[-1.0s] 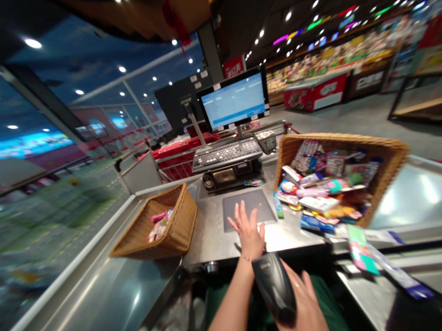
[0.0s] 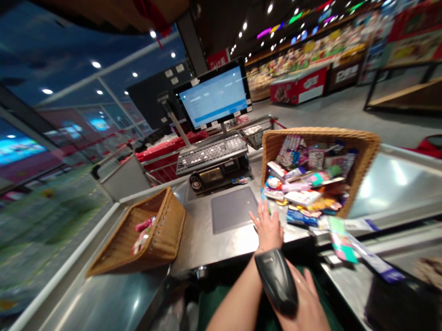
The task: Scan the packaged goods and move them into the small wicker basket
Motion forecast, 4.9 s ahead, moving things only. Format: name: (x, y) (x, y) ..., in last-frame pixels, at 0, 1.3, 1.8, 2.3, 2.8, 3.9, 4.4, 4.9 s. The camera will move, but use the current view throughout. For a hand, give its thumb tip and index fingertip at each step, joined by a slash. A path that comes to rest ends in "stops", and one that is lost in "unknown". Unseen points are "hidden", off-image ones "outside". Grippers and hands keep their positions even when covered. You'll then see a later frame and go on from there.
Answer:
black handheld barcode scanner: (276, 280) (282, 278) (275, 279) (268, 281) (261, 283) (245, 290) (238, 290) (228, 289)
dark blue snack packet: (302, 219) (294, 219) (270, 219) (249, 219) (238, 217) (214, 214) (203, 213) (191, 213)
left hand: (281, 227)/(279, 215) (279, 222)/(282, 216) (259, 225)/(260, 219) (240, 227)/(242, 221) (229, 227)/(230, 221) (206, 226)/(206, 219) (194, 226)/(195, 220) (183, 226)/(184, 220)
right hand: (276, 291)/(273, 266) (278, 288)/(277, 265) (273, 289)/(271, 265) (267, 292)/(263, 266) (262, 296)/(256, 268) (249, 304)/(241, 278) (243, 304)/(234, 277) (232, 303)/(224, 277)

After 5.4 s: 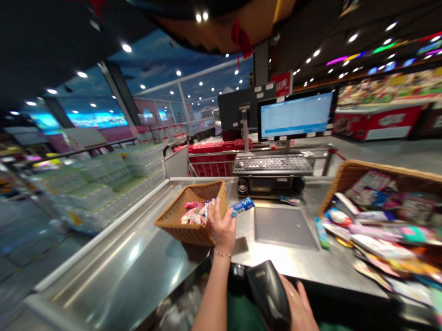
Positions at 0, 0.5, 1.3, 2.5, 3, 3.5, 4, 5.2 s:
black handheld barcode scanner: (269, 293) (265, 292) (266, 293) hidden hidden (284, 294) (296, 297) (329, 306)
dark blue snack packet: (242, 206) (230, 203) (235, 215) (241, 213) (214, 197) (194, 219) stops
left hand: (230, 216)/(234, 210) (220, 213)/(222, 209) (216, 206)/(212, 196) (236, 214)/(238, 211) (220, 196)/(209, 187) (252, 204)/(243, 192) (280, 216)/(271, 201) (325, 237)/(315, 221)

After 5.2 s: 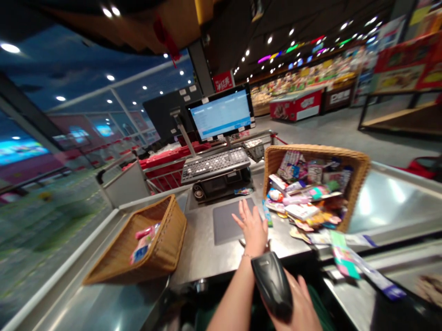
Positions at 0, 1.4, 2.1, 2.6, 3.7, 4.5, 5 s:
black handheld barcode scanner: (271, 285) (279, 284) (276, 286) (272, 287) (259, 294) (252, 299) (249, 301)
long light blue and green candy stick: (267, 214) (266, 211) (258, 216) (248, 218) (240, 228) (232, 226) (228, 225)
left hand: (265, 220)/(257, 208) (267, 223)/(258, 215) (254, 224)/(248, 219) (239, 227)/(241, 231) (230, 239)/(230, 235) (221, 238)/(222, 234) (217, 238)/(218, 234)
right hand: (269, 295)/(267, 270) (277, 290)/(276, 269) (275, 295)/(272, 272) (272, 297)/(268, 272) (260, 307)/(255, 278) (252, 313)/(247, 282) (251, 316)/(244, 284)

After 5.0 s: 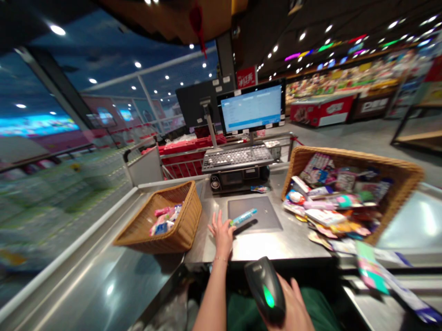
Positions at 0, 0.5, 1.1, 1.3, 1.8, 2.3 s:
black handheld barcode scanner: (265, 290) (262, 291) (256, 292) (255, 292) (249, 293) (245, 292)
long light blue and green candy stick: (244, 217) (242, 215) (235, 207) (233, 205) (223, 204) (213, 203)
left hand: (232, 227)/(233, 224) (229, 225)/(230, 221) (221, 219)/(223, 215) (218, 218)/(219, 213) (210, 217)/(210, 213) (200, 218)/(200, 214)
right hand: (267, 303)/(260, 273) (264, 303)/(257, 276) (258, 308)/(251, 278) (259, 307)/(250, 276) (252, 305)/(245, 275) (250, 304)/(241, 277)

